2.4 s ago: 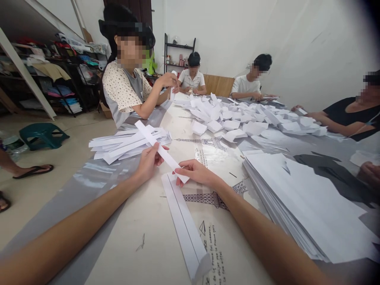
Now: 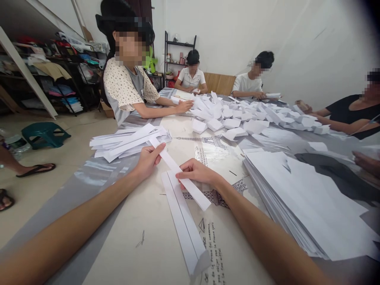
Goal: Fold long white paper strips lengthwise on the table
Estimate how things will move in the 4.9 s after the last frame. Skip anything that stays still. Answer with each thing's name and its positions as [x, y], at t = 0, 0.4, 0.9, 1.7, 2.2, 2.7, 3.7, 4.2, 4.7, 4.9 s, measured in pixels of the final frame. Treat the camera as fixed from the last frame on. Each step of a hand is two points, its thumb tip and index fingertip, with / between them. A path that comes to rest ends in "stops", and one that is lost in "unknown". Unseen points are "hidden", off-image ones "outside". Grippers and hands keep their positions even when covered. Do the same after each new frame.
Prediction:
long white paper strip: [180, 173] [182, 175] [176, 166] [159, 150] [157, 148] [151, 145] [140, 136] [158, 131] [161, 132] [167, 131]
left hand: [166, 144]/[155, 161] [156, 138]/[150, 154] [178, 162]/[167, 175] [177, 160]/[168, 173] [163, 144]/[161, 160] [174, 155]/[170, 170] [178, 159]/[168, 173] [179, 160]/[172, 168] [178, 160]/[175, 164] [177, 158]/[176, 162]
right hand: [177, 177]/[180, 183] [177, 178]/[181, 184] [175, 173]/[177, 180] [176, 170]/[182, 180] [178, 166]/[180, 176] [179, 165]/[181, 174] [177, 166]/[173, 159] [179, 164]/[174, 159] [182, 158]/[177, 160] [182, 159]/[178, 160]

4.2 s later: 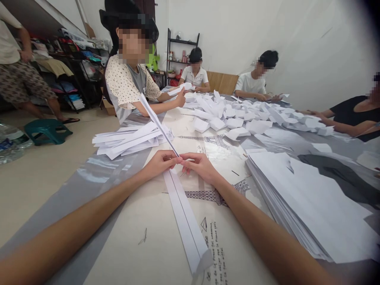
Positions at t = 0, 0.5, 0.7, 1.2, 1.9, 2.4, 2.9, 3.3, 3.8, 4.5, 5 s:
long white paper strip: [161, 129] [165, 130] [170, 129] [176, 135] [178, 135] [184, 144] [186, 177] [188, 182] [190, 182] [192, 184] [191, 180]
lined white paper strip with curled end: [185, 216] [185, 216] [185, 216] [185, 216] [186, 221] [177, 186] [176, 186] [179, 183] stops
left hand: [182, 159]/[175, 166] [181, 159]/[178, 163] [180, 156]/[179, 161] [182, 161]/[173, 168] [185, 178]/[177, 181] [179, 173]/[179, 168] [174, 171]/[177, 167] [183, 175]/[187, 164] [187, 180]/[187, 162] stops
right hand: [182, 162]/[177, 158] [185, 157]/[180, 159] [185, 158]/[180, 159] [185, 157]/[184, 164] [187, 155]/[186, 160] [203, 156]/[196, 156] [210, 198]/[199, 202] [201, 212]/[190, 211] unknown

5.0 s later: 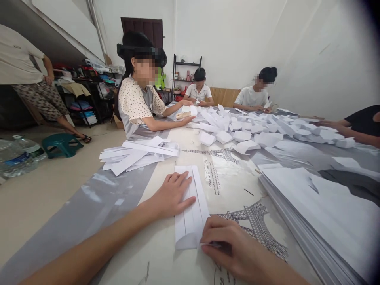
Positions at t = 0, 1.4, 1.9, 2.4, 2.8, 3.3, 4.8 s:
right hand: [206, 248]/[205, 258] [202, 243]/[207, 250] [200, 244]/[212, 239] [200, 252]/[209, 224] [203, 250]/[196, 228] [208, 239]/[203, 224] [217, 252]/[198, 255]

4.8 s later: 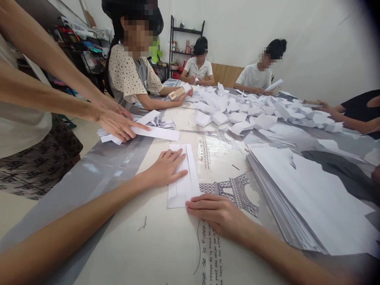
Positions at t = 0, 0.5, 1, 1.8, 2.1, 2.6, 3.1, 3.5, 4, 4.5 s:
right hand: [201, 210]/[186, 212] [204, 216]/[184, 210] [203, 219]/[186, 210] [205, 219]/[188, 211] [204, 219]/[188, 212] [204, 218]/[187, 211] [206, 216]/[189, 215] [204, 215]/[187, 212] [204, 211]/[188, 210] [201, 212]/[188, 214]

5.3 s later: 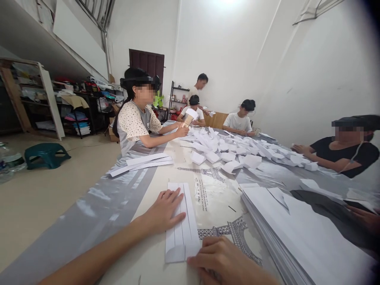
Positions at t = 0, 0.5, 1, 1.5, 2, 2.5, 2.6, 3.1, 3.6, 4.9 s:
right hand: [201, 268]/[193, 277] [197, 248]/[187, 254] [201, 262]/[191, 268] [200, 258]/[193, 263] [198, 259]/[194, 265] [199, 261]/[194, 267] [200, 264]/[197, 272] [203, 268]/[207, 279] [198, 271]/[200, 279] [193, 251]/[185, 247]

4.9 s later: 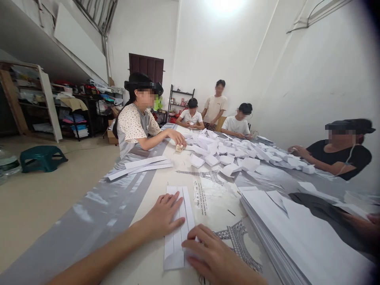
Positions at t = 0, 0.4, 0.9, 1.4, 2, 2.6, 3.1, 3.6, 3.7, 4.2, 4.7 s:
long white paper strip: [189, 219] [188, 218] [189, 218] [189, 219] [188, 216] [187, 215] [189, 208] [192, 214] [192, 215] [193, 212] [193, 207]
left hand: [185, 220]/[185, 200] [186, 219]/[185, 200] [185, 219]/[185, 199] [185, 219]/[185, 199] [184, 217]/[185, 198] [182, 212]/[184, 199] [178, 209]/[184, 197] [178, 204]/[184, 200] [177, 203]/[183, 200] [172, 200]/[180, 197] [171, 199]/[177, 196]
right hand: [193, 257]/[185, 253] [190, 260]/[189, 263] [187, 267]/[187, 261] [188, 279]/[187, 256] outside/[190, 253] [197, 248]/[191, 250] [213, 233]/[203, 229] [222, 238]/[213, 235] [223, 238]/[213, 234] [223, 235]/[214, 232] [223, 224]/[216, 221]

